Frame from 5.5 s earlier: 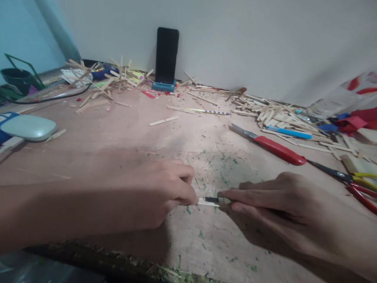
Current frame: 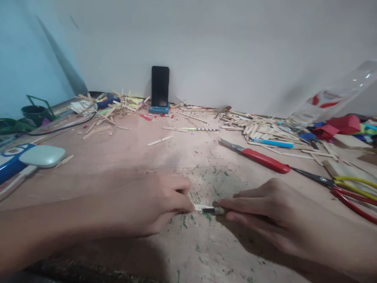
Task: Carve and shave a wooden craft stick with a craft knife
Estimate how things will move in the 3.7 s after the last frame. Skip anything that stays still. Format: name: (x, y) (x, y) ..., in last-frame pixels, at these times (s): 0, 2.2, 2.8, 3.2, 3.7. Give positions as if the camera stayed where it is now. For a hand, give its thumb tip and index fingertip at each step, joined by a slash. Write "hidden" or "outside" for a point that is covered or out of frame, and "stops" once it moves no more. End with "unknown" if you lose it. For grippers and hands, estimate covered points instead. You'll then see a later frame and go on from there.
craft knife with dark blade and wooden handle: (219, 211) (218, 208) (219, 207) (220, 206) (225, 219)

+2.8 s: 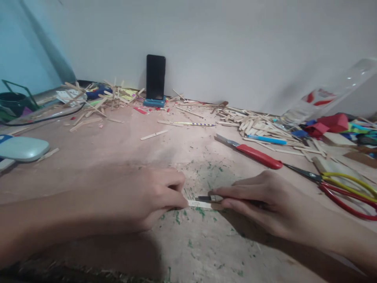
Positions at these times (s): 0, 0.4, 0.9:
craft knife with dark blade and wooden handle: (214, 202) (215, 201) (219, 214)

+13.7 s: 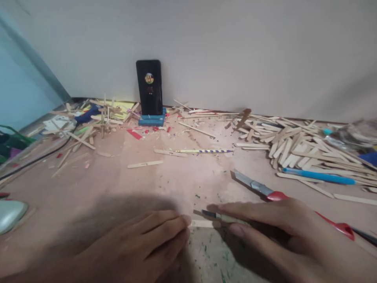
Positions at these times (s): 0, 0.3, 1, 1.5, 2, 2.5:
craft knife with dark blade and wooden handle: hidden (222, 230) (212, 229) (216, 226) (217, 226) (210, 221)
wooden craft stick: (199, 223) (189, 222) (185, 223) (190, 225) (190, 224) (195, 221)
left hand: (178, 251)/(186, 233) (164, 242)/(180, 236) (168, 237)/(182, 235) (194, 259)/(201, 233) (162, 248)/(179, 245) (158, 269)/(191, 255)

